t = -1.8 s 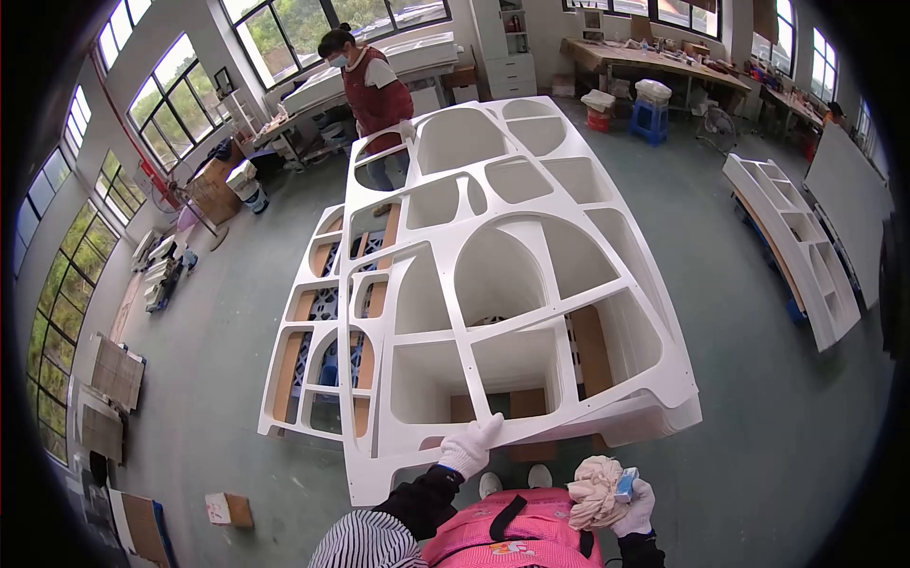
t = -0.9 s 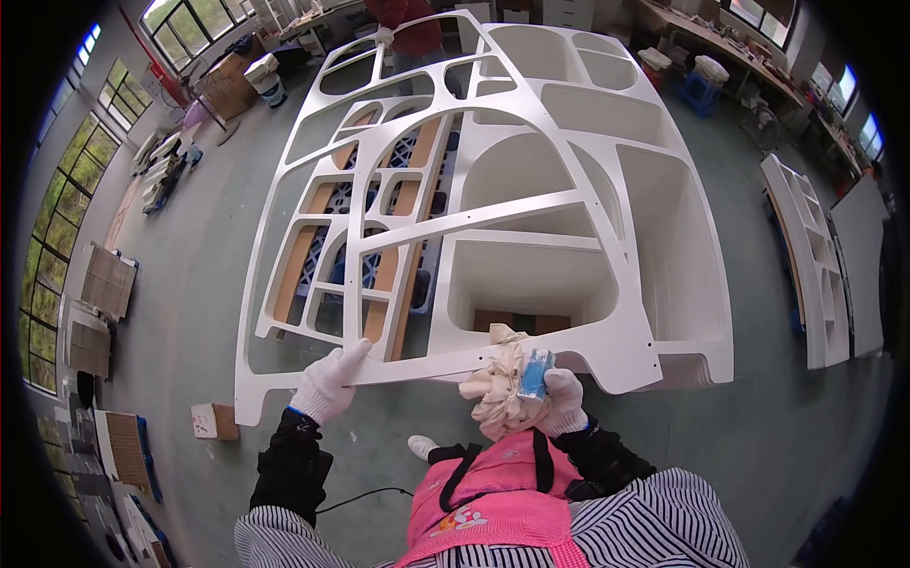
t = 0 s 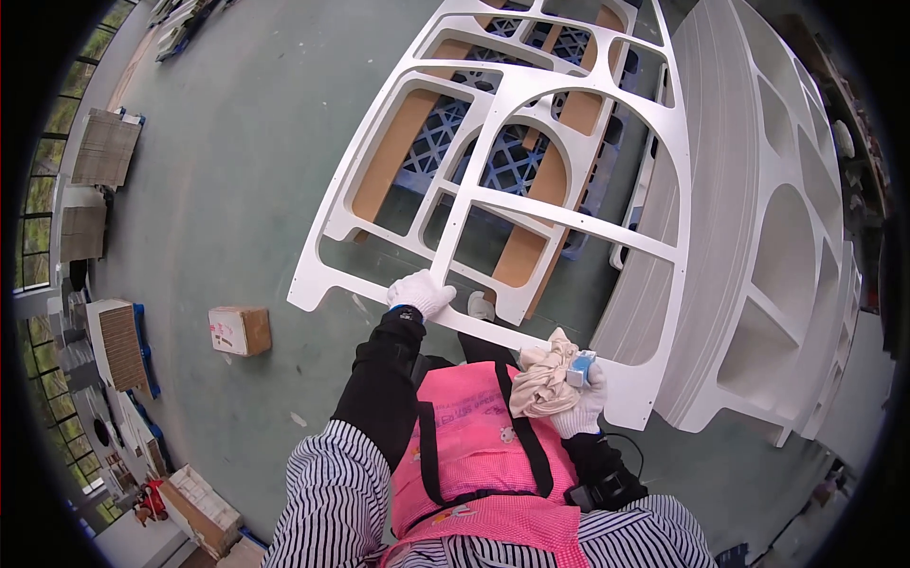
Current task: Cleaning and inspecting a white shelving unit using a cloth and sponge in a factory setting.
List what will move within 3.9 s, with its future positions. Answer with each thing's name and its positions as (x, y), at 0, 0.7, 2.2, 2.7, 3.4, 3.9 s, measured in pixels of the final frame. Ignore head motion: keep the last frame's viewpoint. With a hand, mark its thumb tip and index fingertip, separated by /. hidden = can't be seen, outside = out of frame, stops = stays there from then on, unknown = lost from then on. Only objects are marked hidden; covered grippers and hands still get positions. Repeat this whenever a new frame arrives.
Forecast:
white cut-out shelf frame panel: (529, 80) (489, 106) (463, 203) (461, 204) (463, 205) (457, 210)
beige cleaning cloth: (545, 378) (443, 337) (433, 333) (428, 340) (425, 328) (428, 341)
small blue sponge block: (580, 369) (471, 334) (456, 337) (456, 346) (451, 336) (456, 346)
left hand: (451, 293)/(433, 292) (414, 245)/(404, 240) (429, 233)/(417, 231) (432, 229)/(418, 227) (433, 220)/(420, 216) (449, 188)/(435, 182)
right hand: (594, 365)/(567, 345) (478, 327)/(460, 327) (461, 332)/(442, 327) (462, 346)/(444, 335) (459, 335)/(437, 325) (464, 347)/(449, 337)

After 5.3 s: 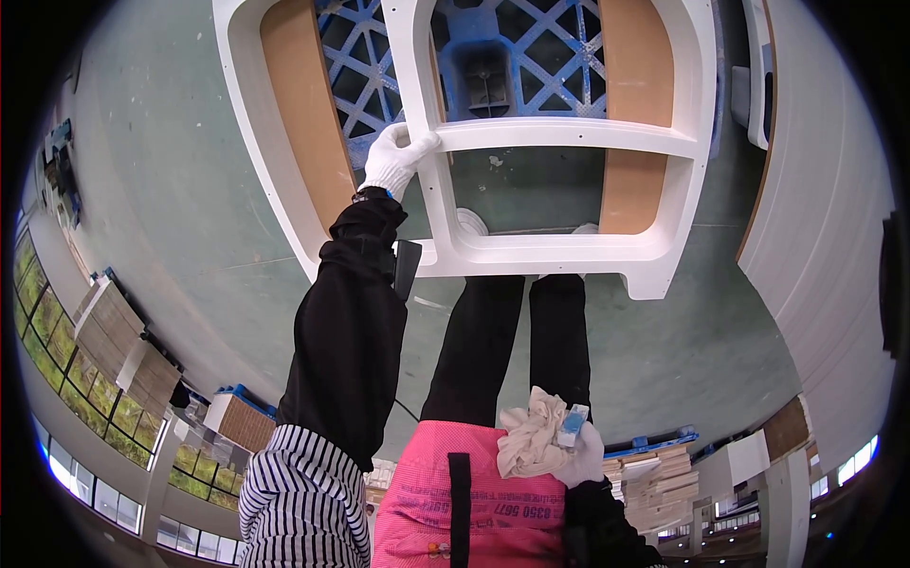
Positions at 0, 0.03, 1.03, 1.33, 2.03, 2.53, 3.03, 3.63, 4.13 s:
white cut-out shelf frame panel: (469, 133) (469, 134) (463, 128) outside stops
beige cleaning cloth: (532, 435) (532, 435) (515, 435) (524, 442) (637, 446) (612, 504) (634, 536) (727, 505) (785, 476)
small blue sponge block: (572, 425) (571, 425) (580, 425) (585, 433) (679, 443) (658, 494) (639, 546) (744, 514) (796, 485)
left hand: (433, 133)/(420, 128) (438, 133)/(422, 128) (444, 242)/(406, 224) (438, 281)/(412, 249) (512, 444)/(493, 417) (518, 501)/(527, 466) outside/(660, 543) (745, 518)/(753, 494) unknown
right hand: (575, 421)/(543, 401) (575, 421)/(543, 401) (577, 422)/(534, 400) (585, 427)/(548, 416) (690, 441)/(671, 428) (666, 522)/(647, 505) outside/(637, 554) (749, 523)/(749, 513) (801, 489)/(802, 486)

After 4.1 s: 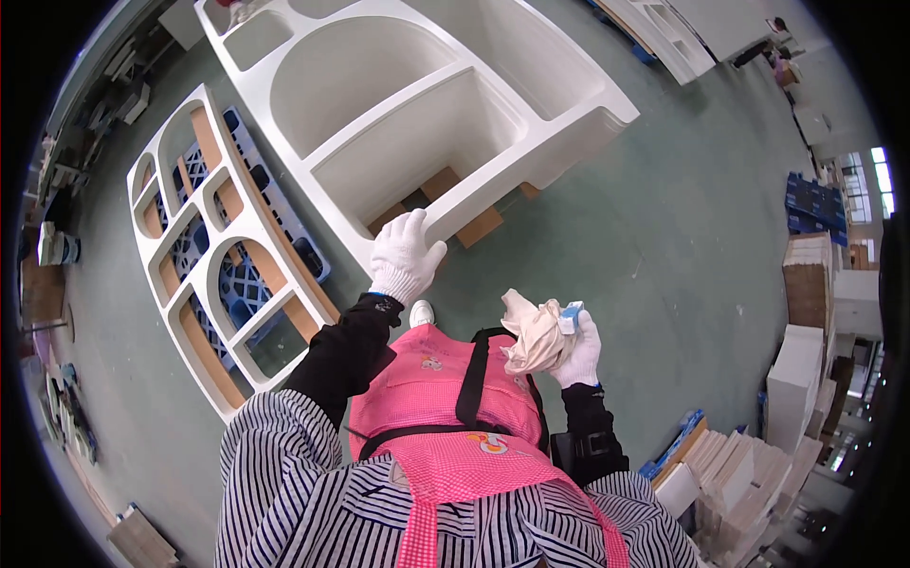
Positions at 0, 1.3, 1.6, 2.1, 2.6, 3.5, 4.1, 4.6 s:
white cut-out shelf frame panel: (370, 17) (370, 17) (370, 17) (370, 17) (361, 12) (253, 47) (217, 77) (166, 140)
beige cleaning cloth: (533, 334) (476, 240) (470, 253) (470, 253) (470, 253) (470, 253) hidden hidden
small blue sponge block: (570, 318) (510, 225) (490, 222) (501, 202) hidden hidden hidden hidden
left hand: (439, 245)/(423, 213) (443, 210)/(396, 191) (440, 214)/(395, 195) (442, 222)/(435, 198) (461, 210)/(452, 200) (459, 449)/(458, 452) (431, 526)/(435, 527) (286, 527)/(294, 525)
right hand: (582, 311)/(569, 308) (510, 218)/(503, 222) (490, 215)/(489, 227) (512, 248)/(513, 246) (499, 169)/(495, 163) (382, 225)/(378, 200) (269, 264)/(276, 245) (185, 320)/(189, 305)

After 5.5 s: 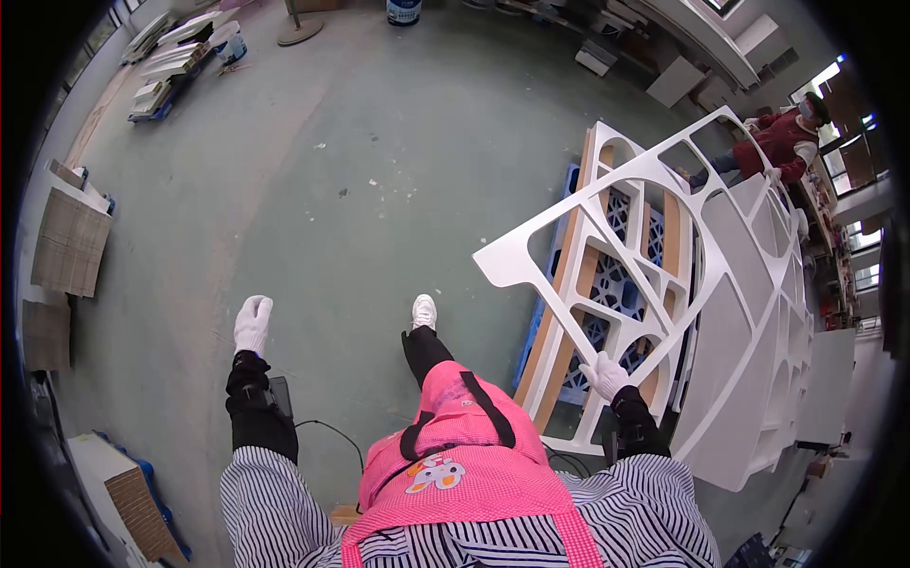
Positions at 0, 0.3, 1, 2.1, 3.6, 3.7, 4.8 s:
white cut-out shelf frame panel: (711, 234) (660, 152) (604, 5) outside outside outside outside
left hand: (261, 308)/(260, 309) (295, 294)/(289, 303) (381, 5)/(375, 11) outside outside outside outside
right hand: (581, 365)/(599, 362) (528, 262)/(550, 266) (476, 33)/(492, 42) outside outside outside outside

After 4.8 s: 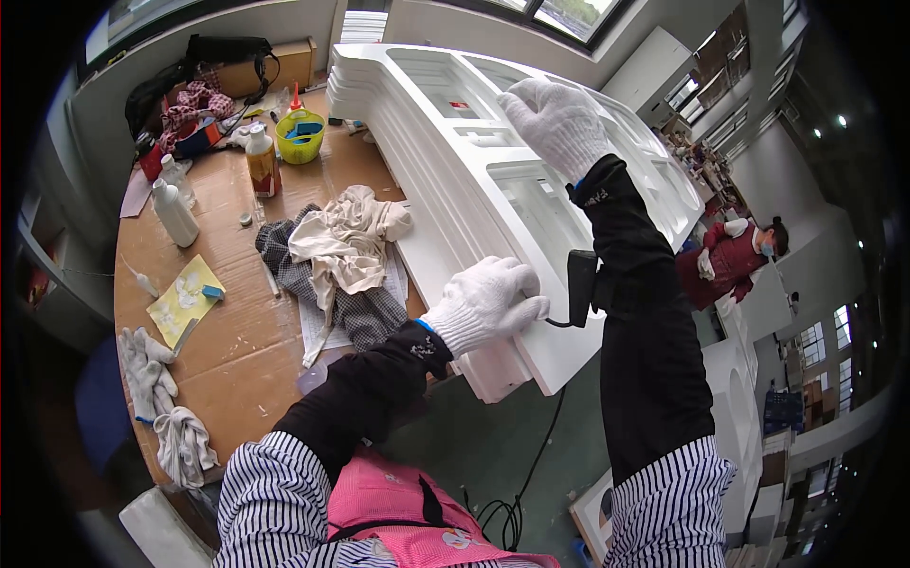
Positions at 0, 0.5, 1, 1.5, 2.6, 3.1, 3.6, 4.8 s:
left hand: (543, 315)/(528, 293) (554, 321)/(532, 313) (580, 468)/(556, 453) (615, 525)/(607, 497) (559, 556)/(551, 545) outside outside outside
right hand: (503, 97)/(514, 99) (498, 63)/(506, 73) (515, 233)/(520, 211) (621, 421)/(627, 397) outside outside outside outside

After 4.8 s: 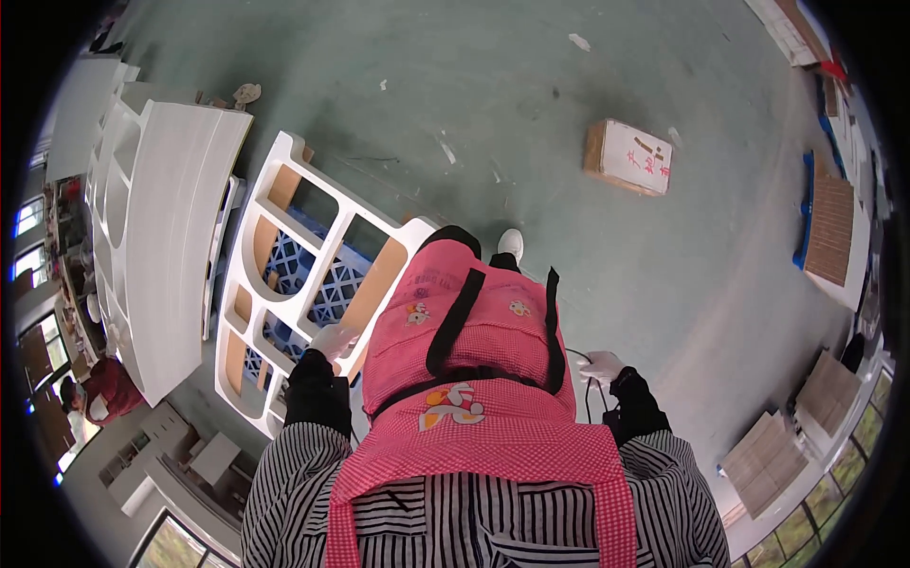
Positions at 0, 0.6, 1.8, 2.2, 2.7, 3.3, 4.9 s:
beige cleaning cloth: (247, 95) (247, 95) (247, 95) (247, 95) (247, 95) hidden (228, 85)
left hand: (353, 329)/(353, 339) (299, 163)/(302, 170) (184, 156)/(195, 162) (159, 146)/(173, 155) (165, 135)/(167, 146) (156, 139)/(153, 154) unknown
right hand: (576, 369)/(576, 368) (627, 65)/(622, 80) (210, 17)/(217, 17) (136, 77)/(130, 79) (126, 147)/(119, 157) (126, 148)/(118, 161) (228, 82)/(224, 91)

